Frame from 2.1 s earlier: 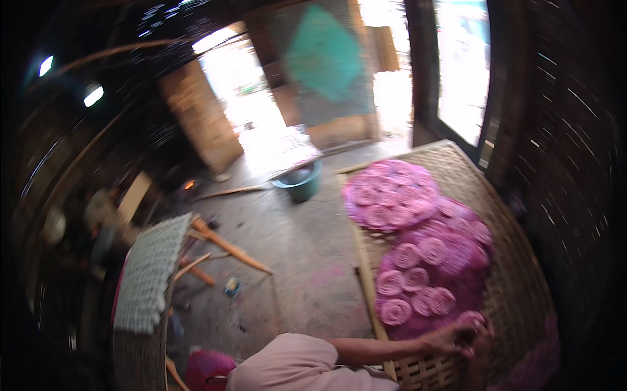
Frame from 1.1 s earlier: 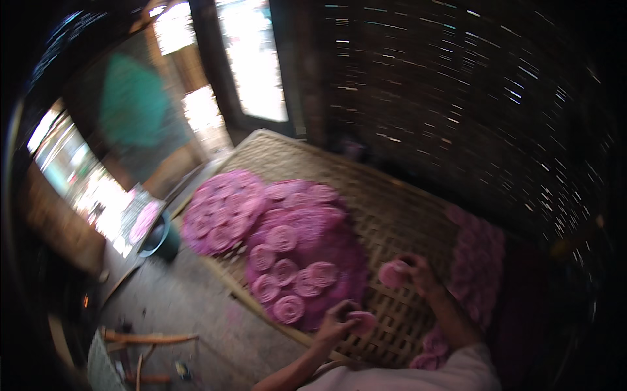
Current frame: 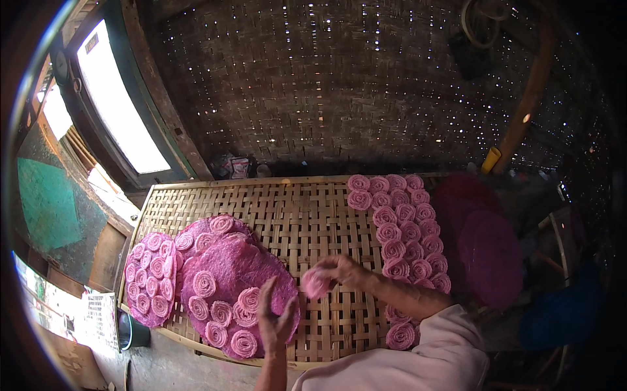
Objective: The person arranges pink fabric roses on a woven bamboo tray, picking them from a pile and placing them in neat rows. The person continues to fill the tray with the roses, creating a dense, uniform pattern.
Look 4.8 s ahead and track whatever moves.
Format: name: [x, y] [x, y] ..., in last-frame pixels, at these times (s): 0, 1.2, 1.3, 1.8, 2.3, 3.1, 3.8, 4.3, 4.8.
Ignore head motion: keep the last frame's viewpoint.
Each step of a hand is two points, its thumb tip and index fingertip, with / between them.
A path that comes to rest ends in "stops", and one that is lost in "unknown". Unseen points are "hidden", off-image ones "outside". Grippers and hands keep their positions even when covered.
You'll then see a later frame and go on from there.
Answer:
pink rose: [315, 283] [362, 217] stops
pink rose: [251, 299] [347, 254] [360, 238] [366, 236] stops
pink rose: [244, 314] [244, 314] [251, 313] [290, 318] [342, 279] [328, 277] [341, 278] [344, 278] [360, 266]
left hand: [289, 296]/[273, 280] [243, 316]/[237, 299] [246, 315]/[240, 297] [283, 324]/[277, 301] [217, 327]/[203, 310] [314, 272]/[317, 248] [331, 284]/[336, 255] [337, 273]/[334, 252] [335, 288]/[329, 265]
right hand: [319, 272]/[315, 270] [347, 255]/[346, 247] [359, 241]/[357, 232] [307, 319]/[303, 306] [344, 277]/[347, 266] [342, 270]/[339, 260] [349, 274]/[350, 264] [347, 273]/[346, 267] [361, 265]/[362, 253]

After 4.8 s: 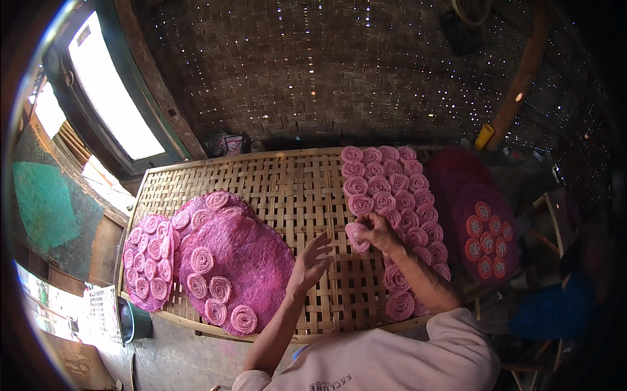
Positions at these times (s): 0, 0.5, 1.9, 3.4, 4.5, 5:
pink rose: [357, 236] [363, 227] stops
pink rose: [243, 319] [243, 319] [250, 325] [371, 246] stops
pink rose: [219, 289] [219, 289] [219, 289] [289, 293] [327, 286] [342, 279]
pink rose: [216, 311] [216, 311] [216, 311] [270, 312] [293, 301] [292, 312]
left hand: [333, 258]/[326, 235] [284, 299]/[274, 278] [251, 324]/[249, 316] [270, 298]/[263, 273] [298, 299]/[302, 290] [294, 303]/[290, 294]
right hand: [357, 234]/[358, 223] [367, 221]/[368, 208] [305, 302]/[306, 288] [281, 295]/[281, 285] [334, 278]/[333, 274] [347, 272]/[348, 266]

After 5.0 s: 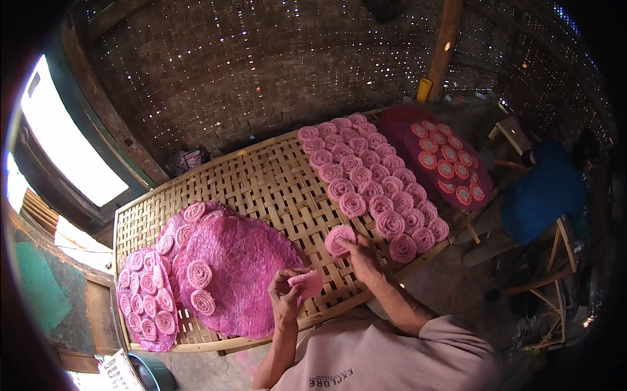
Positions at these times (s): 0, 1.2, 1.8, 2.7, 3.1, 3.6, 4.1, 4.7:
pink rose: [339, 239] [357, 218] [357, 218] [357, 218] [357, 218] [357, 218] hidden hidden
pink rose: [307, 283] [372, 240] [368, 234] [368, 234] [368, 234] [368, 234] hidden hidden
pink rose: [199, 274] [201, 268] [213, 272] [379, 266] stops
pink rose: [203, 302] [203, 302] [205, 303] [208, 304] [277, 295] [299, 166] [290, 139] [290, 139]
left hand: [302, 282]/[295, 275] [221, 272]/[206, 259] [209, 277]/[197, 257] [203, 305]/[192, 286] [266, 298]/[247, 274] [237, 314]/[218, 306] [238, 329]/[215, 329] [211, 313]/[190, 308]
right hand: [340, 238]/[339, 233] [375, 238]/[379, 223] [317, 274]/[315, 261] [384, 263]/[387, 250] [291, 296]/[284, 283] [302, 169]/[298, 164] [246, 197]/[248, 189] [243, 226]/[244, 217]

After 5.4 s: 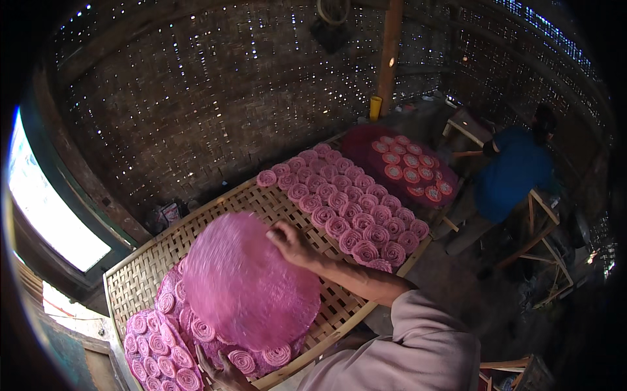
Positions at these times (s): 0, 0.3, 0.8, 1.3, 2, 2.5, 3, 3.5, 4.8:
round pink mesh sheet: [251, 282] [325, 198] [388, 201] [207, 233] [177, 371] stops
pink rose: hidden [211, 273] [211, 273] hidden hidden [225, 271] [249, 191] stops
pink rose: hidden [201, 304] [201, 304] [201, 304] [201, 304] [202, 303] [199, 306] [214, 266] hidden
pink rose: hidden [231, 266] [231, 266] [231, 266] [231, 266] [231, 266] [231, 266] [231, 266] [254, 203]
left hand: [219, 355]/[197, 347] [229, 345]/[210, 337] [248, 327]/[227, 319] [257, 351]/[235, 348] [224, 363]/[206, 356] [209, 310]/[193, 296] [201, 310]/[186, 294] [218, 266]/[200, 253] [257, 283]/[251, 271]
right hand: [271, 233]/[272, 233] [374, 179]/[374, 178] [412, 165]/[408, 165] [176, 258]/[173, 256] [191, 287]/[182, 278] [219, 263]/[212, 264] [249, 188]/[247, 188] [227, 234]/[222, 235] [256, 203]/[256, 198]

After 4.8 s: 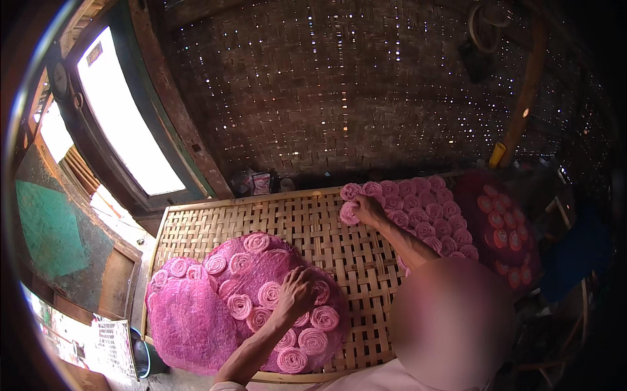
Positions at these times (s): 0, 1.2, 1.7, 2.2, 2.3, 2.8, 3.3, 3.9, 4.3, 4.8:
pink rose: [318, 291] [374, 216] stops
pink rose: [270, 294] [267, 298] [342, 246] [356, 230] stops
pink rose: [299, 317] [299, 317] [299, 317] [304, 318] [314, 312] [381, 236] stops
pink rose: [324, 318] [324, 318] [324, 318] [324, 318] [324, 318] [328, 319] [340, 295] [363, 246] stops
pink rose: [312, 341] [312, 341] [312, 341] [312, 341] [312, 341] [312, 341] [312, 341] [313, 344] [340, 302] [367, 277]
pink rose: [292, 360] [292, 360] [292, 360] [292, 360] [292, 360] [292, 360] [292, 360] [292, 360] [307, 328] [307, 331]
left hand: [315, 289]/[315, 276] [275, 301]/[273, 283] [293, 302]/[287, 284] [304, 310]/[299, 298] [315, 304]/[307, 288] [323, 319]/[324, 305] [327, 300]/[324, 286] [318, 335]/[314, 327] [321, 318]/[316, 299] [327, 328]/[328, 318]
right hand: [351, 210]/[353, 204] [355, 235]/[358, 223] [338, 244]/[339, 238] [327, 291]/[324, 274] [320, 308]/[314, 294] [381, 232]/[385, 225] [339, 289]/[337, 283] [339, 296]/[338, 283] [341, 301]/[338, 296] [371, 274]/[372, 270]

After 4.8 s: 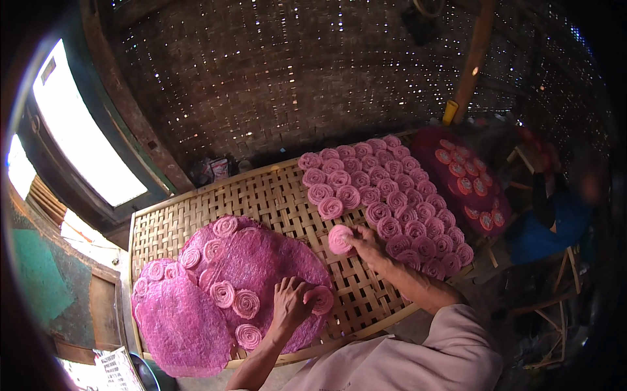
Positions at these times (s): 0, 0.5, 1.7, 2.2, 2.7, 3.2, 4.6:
pink rose: [340, 239] [356, 220] stops
pink rose: [319, 299] [319, 299] [335, 227] stops
pink rose: [294, 304] [295, 307] [291, 312] [306, 294] [362, 234] stops
pink rose: [246, 303] [246, 303] [246, 303] [246, 303] [252, 312] [316, 286] [341, 246]
pink rose: [248, 336] [248, 336] [248, 336] [248, 336] [248, 336] [251, 333] [373, 253]
pink rose: [222, 294] [222, 294] [222, 294] [222, 294] [222, 294] [222, 294] [238, 307]
left hand: [312, 298]/[311, 287] [290, 307]/[294, 294] [287, 305]/[282, 301] [288, 299]/[280, 287] [250, 309]/[250, 288] [257, 327]/[253, 308] [237, 309]/[233, 287]
right hand: [343, 236]/[343, 232] [328, 270]/[328, 253] [340, 222]/[344, 215] [311, 290]/[310, 284] [367, 229]/[372, 220] [314, 288]/[309, 280] [363, 260]/[373, 242]

